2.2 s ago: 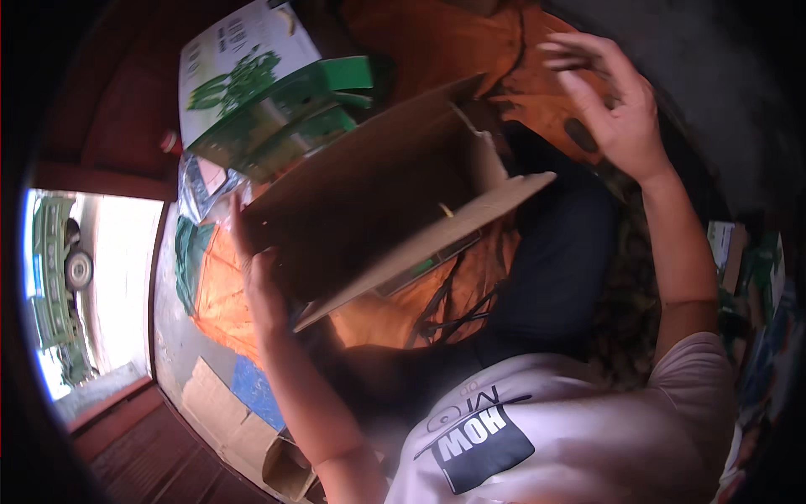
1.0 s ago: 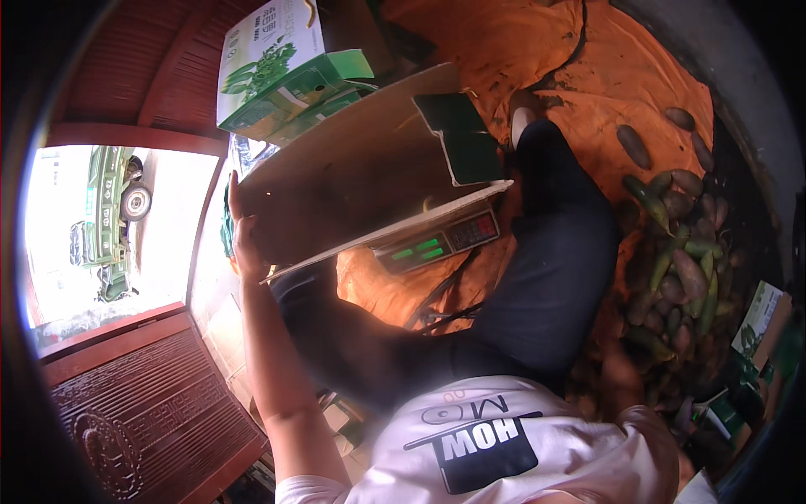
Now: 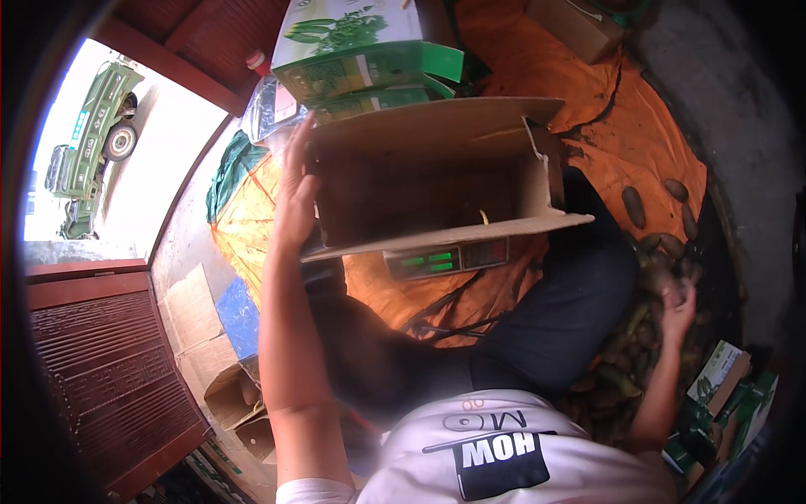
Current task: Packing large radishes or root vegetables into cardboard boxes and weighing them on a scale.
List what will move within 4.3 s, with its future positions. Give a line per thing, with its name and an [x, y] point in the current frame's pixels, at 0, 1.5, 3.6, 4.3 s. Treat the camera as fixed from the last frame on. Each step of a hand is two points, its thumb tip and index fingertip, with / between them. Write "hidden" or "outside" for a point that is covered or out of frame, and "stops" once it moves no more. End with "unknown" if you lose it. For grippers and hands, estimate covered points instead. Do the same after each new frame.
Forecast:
open cardboard box with green flaps: [426, 183] [435, 186] [449, 181] [449, 181]
left hand: [318, 179]/[314, 115] [314, 172]/[311, 122] [270, 208]/[260, 181] [271, 185]/[272, 153]
right hand: [668, 292]/[685, 279] [672, 260]/[674, 248] [571, 236]/[577, 236] [671, 279]/[682, 277]

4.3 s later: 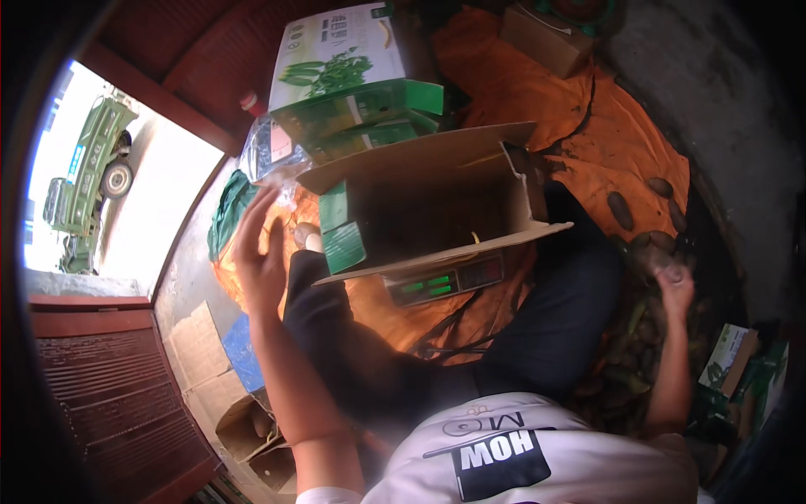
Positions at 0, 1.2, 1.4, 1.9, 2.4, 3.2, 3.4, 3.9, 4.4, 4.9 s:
large pinkish-brown radish: [684, 298] [684, 298] [684, 298] [684, 298] [684, 298] [679, 295] [675, 297] [658, 296] [607, 168] [316, 191]
dark brown radish: [652, 261] [387, 208] hidden hidden hidden hidden hidden hidden hidden hidden
left hand: [281, 222]/[281, 192] [348, 237]/[364, 214] [346, 232]/[368, 206] [301, 232]/[303, 214] [275, 257]/[275, 242] [268, 254]/[271, 240] [269, 255]/[272, 239] [311, 217]/[317, 195] [352, 225]/[370, 207] [321, 237]/[338, 186]
right hand: [660, 271]/[671, 268] [409, 213]/[408, 215] [567, 117]/[536, 90] [610, 346]/[622, 335] [560, 317]/[557, 315] [659, 331]/[677, 315] [660, 331]/[678, 312] [662, 322]/[677, 301] [650, 216]/[655, 160] [445, 229]/[437, 209]

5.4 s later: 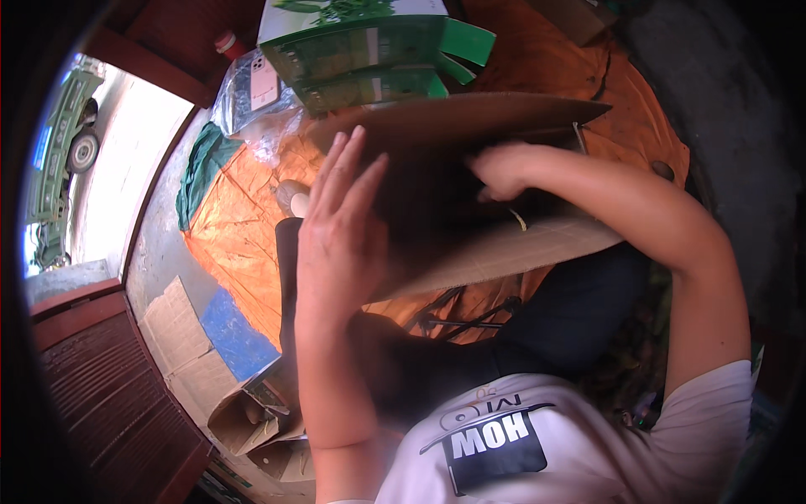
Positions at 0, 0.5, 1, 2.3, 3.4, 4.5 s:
thick brown radish: hidden hidden hidden [646, 302] [486, 190] hidden
left hand: [350, 218]/[387, 153] [335, 209]/[356, 162] [252, 252]/[259, 221] [251, 269]/[255, 243] [324, 208]/[356, 134] [298, 168]/[297, 129]
right hand: [482, 196]/[486, 178] [671, 217]/[673, 206] [594, 322]/[603, 312] [642, 311]/[658, 296] [513, 210]/[481, 157] [611, 296]/[611, 288]

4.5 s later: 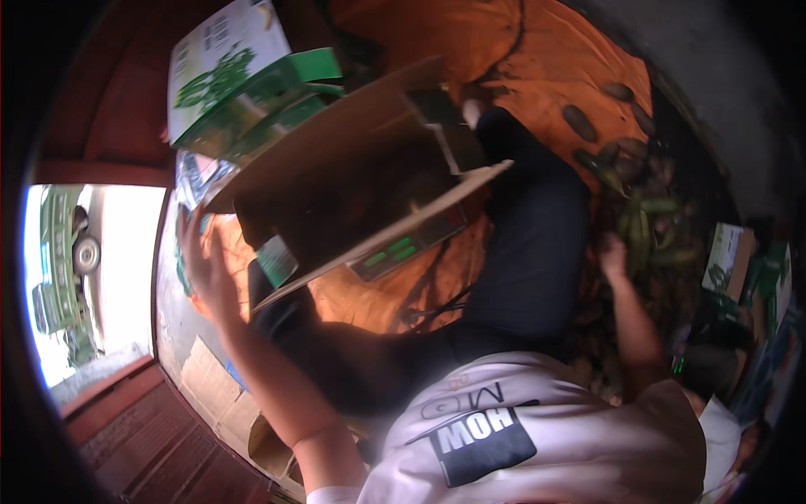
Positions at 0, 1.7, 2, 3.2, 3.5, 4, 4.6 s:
dark brown radish: hidden [613, 242] [623, 210] hidden hidden hidden hidden
left hand: [211, 230]/[203, 206] [234, 272]/[225, 254] [228, 250]/[212, 228] [245, 247]/[222, 206] [246, 248]/[226, 203] [222, 250]/[206, 221] [239, 275]/[230, 261]
right hand: [603, 241]/[602, 231] [607, 242]/[617, 243] [617, 213]/[629, 208] [351, 173]/[325, 156] [579, 87]/[572, 64] [569, 262]/[569, 253] [621, 241]/[629, 234]

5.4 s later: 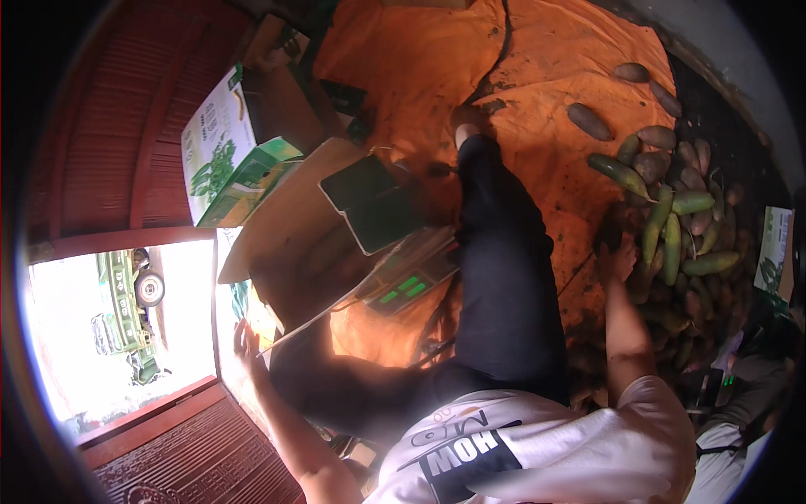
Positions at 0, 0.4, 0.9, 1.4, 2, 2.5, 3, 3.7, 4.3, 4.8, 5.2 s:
long green radish: [618, 174] [618, 174] [618, 174] [618, 174] [618, 174] [618, 174] [618, 174] [618, 174] [603, 184] [607, 197] [639, 200]
long brown radish: [612, 229] [602, 224] [616, 233] [462, 95] [343, 238] [352, 232] stops
left hand: [241, 331]/[236, 321] [234, 360]/[216, 366] [202, 362]/[188, 370] [257, 296]/[249, 283] [251, 302]/[243, 293] [250, 302]/[241, 287] [233, 310]/[217, 294] [243, 342]/[235, 330] [239, 345]/[233, 332] [245, 344]/[236, 331] [235, 344]/[224, 331]
right hand: [599, 242]/[627, 230] [589, 228]/[609, 208] [626, 217]/[613, 207] [457, 169]/[472, 55] [347, 247]/[324, 225] [339, 126]/[323, 90] [605, 267]/[599, 270] [632, 209]/[646, 193] [624, 207]/[630, 213] [615, 220]/[623, 219] [666, 170]/[675, 172]

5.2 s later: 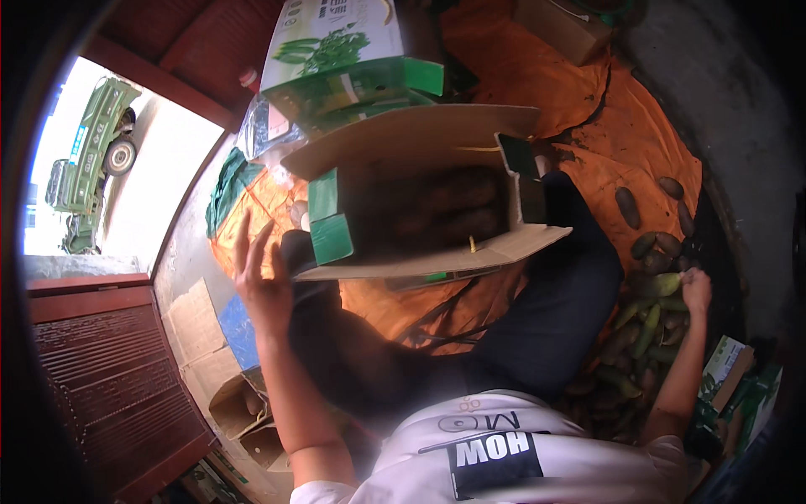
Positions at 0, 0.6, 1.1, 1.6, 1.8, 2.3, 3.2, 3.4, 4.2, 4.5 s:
open cardboard box with green flaps: [422, 198] [422, 198] [422, 198] [422, 198] [422, 198] [422, 198] [422, 198] [422, 198] [430, 198] [345, 226]
long green radish: [655, 286] [593, 119] [460, 212] [469, 226] stops
left hand: [276, 243]/[273, 219] [373, 285]/[370, 284] [367, 283]/[366, 280] [359, 267]/[358, 263] [311, 248]/[315, 239] [243, 291]/[250, 270] unknown
right hand: [687, 272]/[691, 277] [689, 94]/[686, 86] [447, 193]/[456, 188] [671, 174]/[671, 170] [671, 243]/[665, 252] [626, 309]/[628, 305] [622, 268]/[617, 264] [647, 228]/[646, 223] [524, 260]/[513, 259] [414, 275]/[404, 280]

